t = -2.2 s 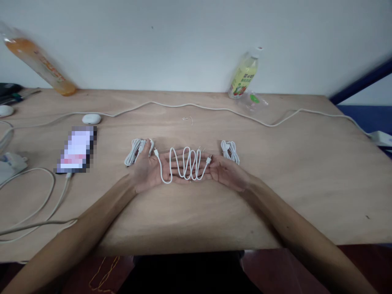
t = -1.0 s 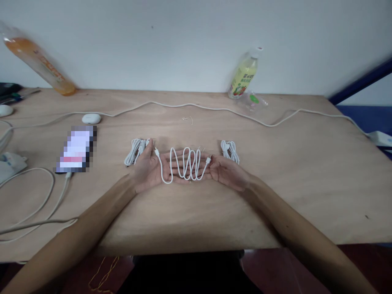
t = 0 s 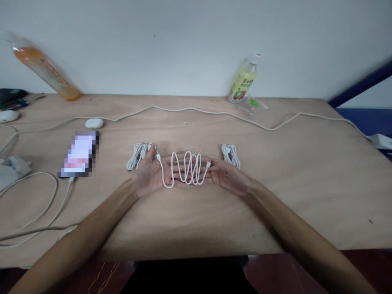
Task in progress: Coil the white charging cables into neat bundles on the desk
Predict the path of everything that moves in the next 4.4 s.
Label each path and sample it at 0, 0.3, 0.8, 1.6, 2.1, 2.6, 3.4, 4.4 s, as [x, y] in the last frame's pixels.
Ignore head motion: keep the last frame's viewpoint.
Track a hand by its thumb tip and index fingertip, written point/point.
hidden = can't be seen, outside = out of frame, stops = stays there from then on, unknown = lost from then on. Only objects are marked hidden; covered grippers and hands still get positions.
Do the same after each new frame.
white charging cable: [185, 169] [183, 169] [182, 177] [179, 178] [185, 190] [188, 199] [193, 188] [196, 185]
left hand: [164, 142]/[194, 151] [161, 140]/[192, 151] [168, 142]/[203, 157] [197, 197]/[199, 163] [196, 211]/[209, 188] [195, 221]/[206, 173] [200, 181]/[187, 198] [199, 189]/[197, 185]
right hand: [204, 167]/[189, 164] [199, 167]/[186, 165] [191, 176]/[189, 184] [187, 185]/[182, 181] [186, 193]/[185, 180] [182, 201]/[181, 198] [197, 177]/[200, 190] [199, 172]/[208, 190]

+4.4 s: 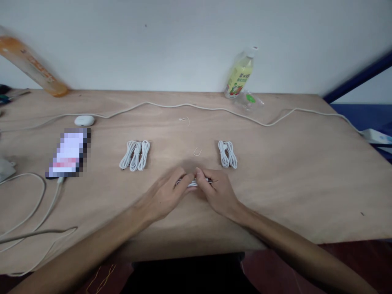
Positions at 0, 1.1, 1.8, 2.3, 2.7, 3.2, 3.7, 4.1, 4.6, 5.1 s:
left hand: [195, 187]/[194, 184] [194, 181]/[184, 199] [196, 187]/[188, 191] [194, 187]/[192, 194] [191, 185]/[198, 173] [187, 181]/[187, 185] [193, 184]/[191, 197] [193, 184]/[196, 194] [196, 186]/[196, 200] [196, 186]/[191, 194]
right hand: [195, 171]/[205, 189] [192, 176]/[201, 189] [196, 170]/[199, 189] [196, 172]/[197, 188] [197, 169]/[198, 188] [191, 167]/[206, 188] [190, 174]/[196, 184] [190, 176]/[194, 181] [191, 178]/[200, 189] [194, 172]/[199, 185]

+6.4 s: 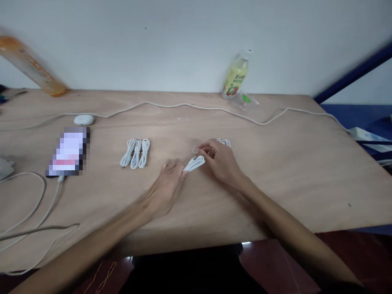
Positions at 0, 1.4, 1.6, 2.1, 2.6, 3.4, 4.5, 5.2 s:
white charging cable: [190, 167] [184, 159] [184, 160] [184, 161] [184, 163] [184, 162] [188, 165] [187, 170]
thin white twist tie: [196, 149] [183, 167] [183, 168] [182, 168] hidden hidden [190, 167] [189, 168]
left hand: [186, 171]/[184, 182] [182, 164]/[181, 178] [181, 165]/[181, 179] [181, 159]/[175, 179] [181, 157]/[170, 181] [185, 157]/[172, 181] [190, 169]/[188, 165] [193, 168]/[192, 154]
right hand: [197, 149]/[196, 152] [186, 166]/[183, 169] [185, 167]/[183, 170] [184, 167]/[189, 170] [191, 160]/[186, 164] [183, 165]/[183, 173] [189, 160]/[196, 173] [190, 164]/[193, 176]

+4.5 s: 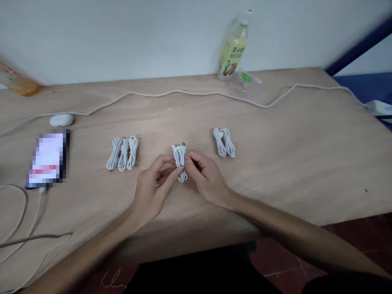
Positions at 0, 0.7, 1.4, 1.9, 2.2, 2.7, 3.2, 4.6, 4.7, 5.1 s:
white charging cable: [181, 163] [179, 169] [184, 166] [183, 171] [179, 168] [180, 169] [183, 167] [182, 171] stops
left hand: [183, 168]/[182, 163] [185, 168]/[186, 150] [182, 172]/[186, 159] [178, 172]/[184, 165] [178, 171]/[187, 172] [181, 166]/[166, 164] [176, 170]/[185, 163] [182, 167]/[181, 169] [182, 166]/[178, 166] [184, 166]/[172, 166]
right hand: [182, 158]/[190, 172] [182, 163]/[188, 176] [187, 159]/[193, 171] [182, 162]/[193, 176] [183, 164]/[190, 178] [183, 165]/[190, 180] [184, 162]/[191, 176] [184, 165]/[192, 180] [184, 165]/[191, 180] [185, 168]/[188, 181]

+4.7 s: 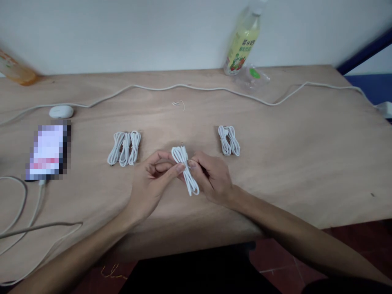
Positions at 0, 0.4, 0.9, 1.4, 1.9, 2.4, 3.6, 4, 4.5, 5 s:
left hand: [186, 163]/[182, 163] [188, 164]/[176, 163] [192, 166]/[176, 169] [193, 166]/[183, 174] [193, 167]/[181, 170] [188, 166]/[182, 155] [188, 165]/[185, 162] [188, 164]/[188, 158] [194, 170]/[188, 158] [192, 169]/[188, 158]
right hand: [188, 163]/[195, 178] [189, 165]/[191, 179] [188, 170]/[190, 181] [188, 172]/[189, 182] [191, 167]/[192, 178] [193, 157]/[193, 172] [181, 164]/[196, 169] [184, 161]/[191, 169] stops

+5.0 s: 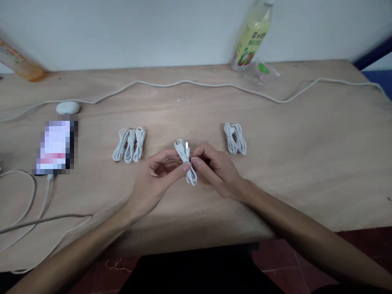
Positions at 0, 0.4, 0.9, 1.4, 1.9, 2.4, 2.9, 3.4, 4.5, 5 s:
white charging cable: [186, 162] [188, 162] [188, 162] [188, 162] [187, 160] [186, 158] [191, 165] [195, 164] [188, 159] [195, 163]
left hand: [198, 167]/[193, 156] [199, 168]/[200, 159] [197, 170]/[198, 155] [195, 170]/[197, 155] [193, 170]/[194, 152] [190, 167]/[191, 149] [193, 170]/[201, 161] [197, 172]/[198, 154] [189, 164]/[192, 156] [189, 166]/[193, 159]
right hand: [190, 160]/[195, 167] [188, 160]/[198, 162] [187, 158]/[199, 162] [189, 157]/[199, 162] [193, 154]/[196, 160] [194, 163]/[190, 151] [192, 166]/[189, 148] [196, 148]/[196, 158] [202, 152]/[200, 157] [196, 173]/[200, 165]

